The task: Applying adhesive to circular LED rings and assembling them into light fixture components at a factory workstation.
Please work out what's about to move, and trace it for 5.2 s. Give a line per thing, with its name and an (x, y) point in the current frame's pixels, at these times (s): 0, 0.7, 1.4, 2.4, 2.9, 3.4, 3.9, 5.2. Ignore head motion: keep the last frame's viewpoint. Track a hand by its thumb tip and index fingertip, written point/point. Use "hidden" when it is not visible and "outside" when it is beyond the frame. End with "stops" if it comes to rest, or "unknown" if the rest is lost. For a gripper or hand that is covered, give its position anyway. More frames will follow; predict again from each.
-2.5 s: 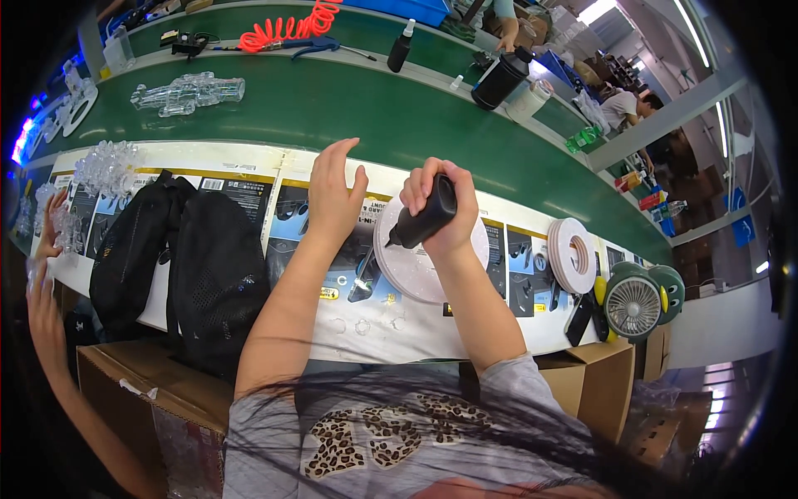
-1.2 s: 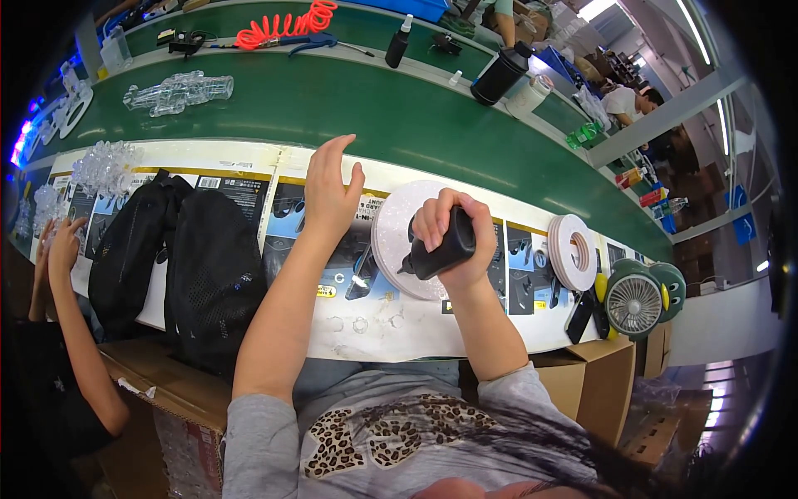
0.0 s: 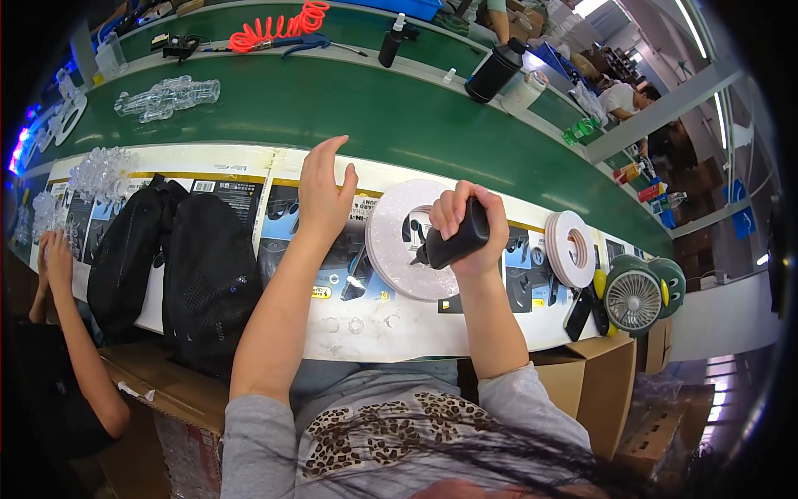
black glue bottle: (456, 237) (494, 226) (523, 230) (510, 235) (510, 234) (507, 239) (503, 238) (525, 245)
white LED ring: (424, 240) (437, 239) (395, 117) (345, 100) stops
left hand: (349, 166)/(344, 140) (400, 277)/(408, 250) (382, 164)/(402, 124) unknown
right hand: (481, 187)/(466, 217) (522, 196)/(517, 208) (548, 212)/(546, 220) (539, 200)/(517, 218) (539, 199)/(518, 217) (528, 199)/(512, 223) (523, 198)/(508, 223) (550, 215)/(532, 231)

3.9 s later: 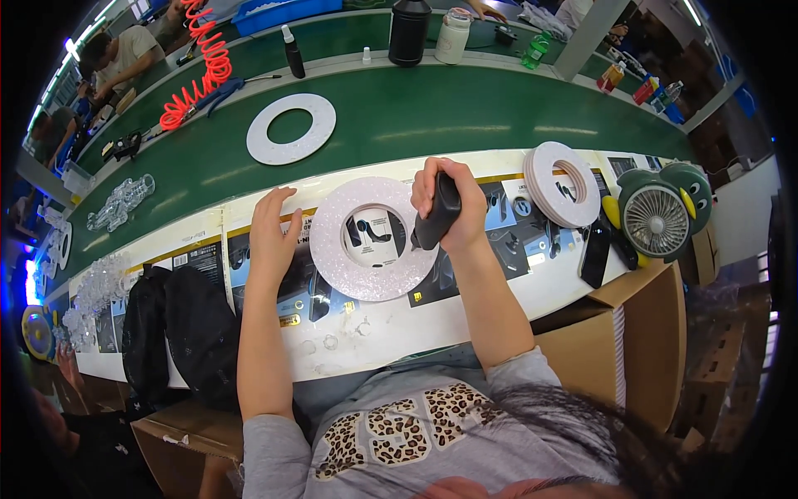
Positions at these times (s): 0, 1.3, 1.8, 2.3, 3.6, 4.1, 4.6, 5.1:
black glue bottle: (439, 213) (474, 211) (471, 227) (469, 226) (421, 241) (397, 244) (395, 244) (408, 261)
right hand: (446, 159)/(438, 195) (494, 163)/(477, 191) (486, 178)/(472, 210) (484, 178)/(472, 210) (429, 187)/(417, 226) (403, 190)/(394, 230) (400, 189)/(391, 229) (412, 208)/(404, 249)

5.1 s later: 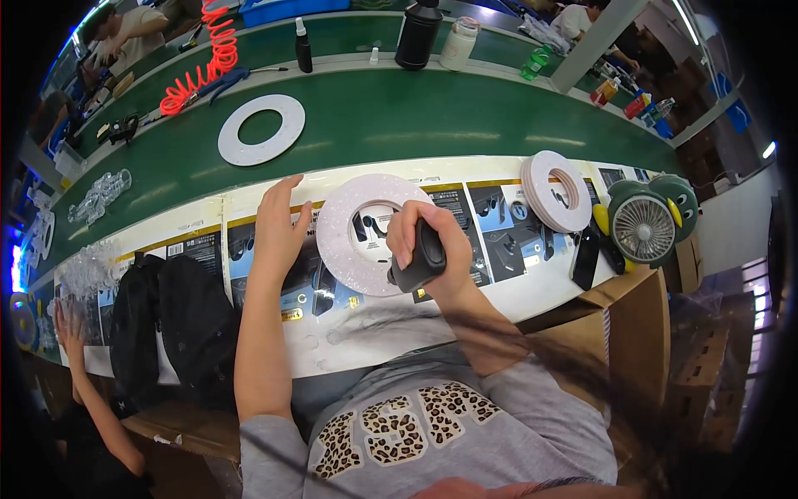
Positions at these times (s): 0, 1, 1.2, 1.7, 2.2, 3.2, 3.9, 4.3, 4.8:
black glue bottle: (420, 257) (438, 262) (437, 264) (435, 264) (390, 240) (370, 229) (344, 247) (343, 246) (329, 218)
right hand: (426, 206)/(416, 245) (449, 209)/(439, 247) (447, 212)/(437, 252) (443, 211)/(433, 251) (405, 180)/(393, 218) (381, 169)/(370, 207) (348, 186)/(344, 226) (345, 187)/(342, 225) (333, 155)/(329, 193)

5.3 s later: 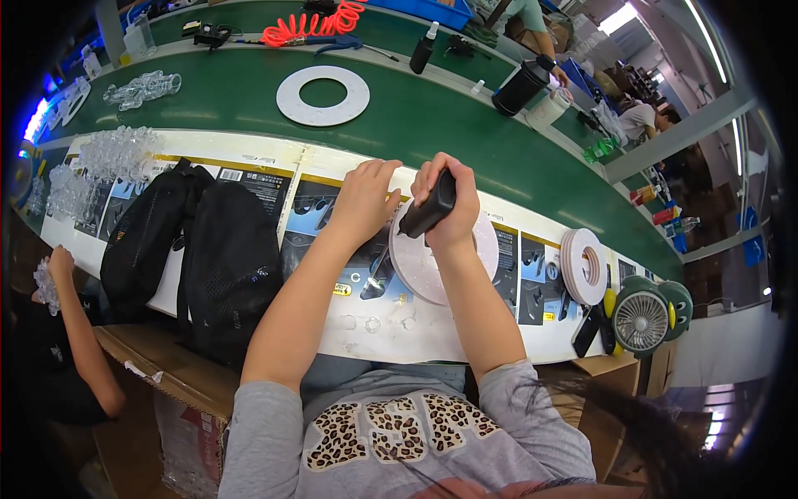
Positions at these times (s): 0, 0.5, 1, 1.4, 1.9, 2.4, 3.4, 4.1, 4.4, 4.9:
black glue bottle: (429, 207) (455, 202) (452, 204) (477, 202) (539, 228) (548, 236) (537, 243) (503, 267) (500, 261) (461, 224)
white LED ring: (444, 247) (444, 247) (444, 247) (444, 247) (445, 247) (443, 241) (454, 140) stops
left hand: (397, 193)/(398, 165) (396, 192)/(397, 164) (395, 193)/(396, 165) (391, 181)/(392, 157) (425, 301)/(462, 246) (436, 285)/(451, 272) (400, 206)/(401, 178) (410, 203)/(402, 182) (411, 202)/(404, 184) (391, 179)/(393, 171)
right hand: (454, 158)/(435, 186) (487, 155)/(467, 179) (478, 159)/(459, 184) (513, 167)/(497, 179) (568, 229)/(557, 219) (570, 239)/(562, 232) (573, 231)/(562, 232) (549, 239)/(525, 253) (548, 233)/(525, 245) (494, 182)/(470, 205)

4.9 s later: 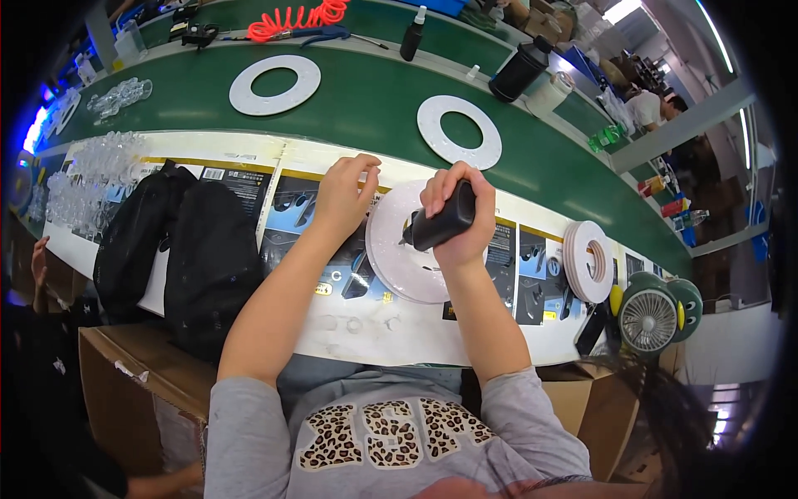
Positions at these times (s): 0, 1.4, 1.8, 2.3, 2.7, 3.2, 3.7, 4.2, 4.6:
black glue bottle: (443, 218) (420, 231) (416, 230) (442, 238) (443, 268) (440, 268) (448, 263) (463, 253) (461, 253)
right hand: (478, 171)/(453, 197) (449, 179)/(427, 209) (444, 180)/(422, 210) (480, 185)/(455, 214) (474, 222)/(449, 253) (471, 222)/(446, 254) (483, 216)/(458, 245) (500, 207)/(475, 235) (495, 206)/(471, 234)

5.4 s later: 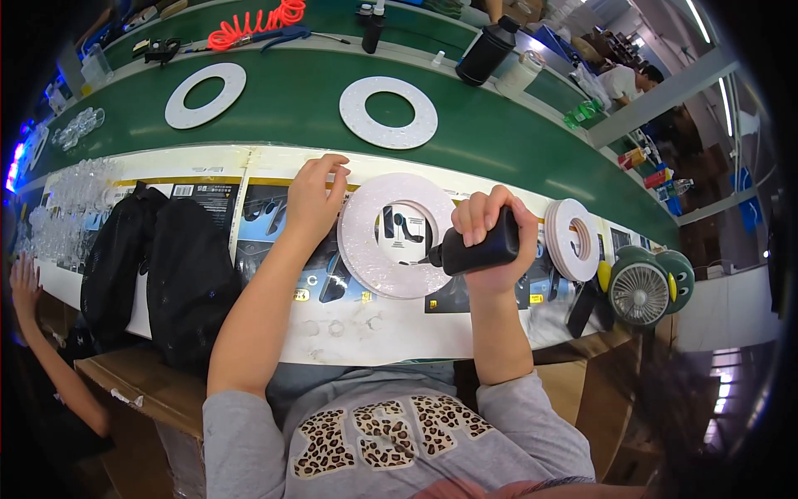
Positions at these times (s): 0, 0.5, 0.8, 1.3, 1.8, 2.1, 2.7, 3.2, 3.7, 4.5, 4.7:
black glue bottle: (476, 247) (467, 254) (469, 253) (485, 251) (483, 250) (493, 252) (492, 274) (494, 276) (477, 281) (496, 258) (505, 245)
right hand: (518, 201)/(494, 226) (503, 213)/(481, 238) (503, 213)/(481, 236) (525, 215)/(503, 235) (519, 214)/(497, 233) (530, 215)/(507, 235) (526, 239)/(502, 261) (529, 240)/(504, 261) (512, 243)/(488, 267) (540, 223)/(519, 238) (551, 224)/(530, 227)

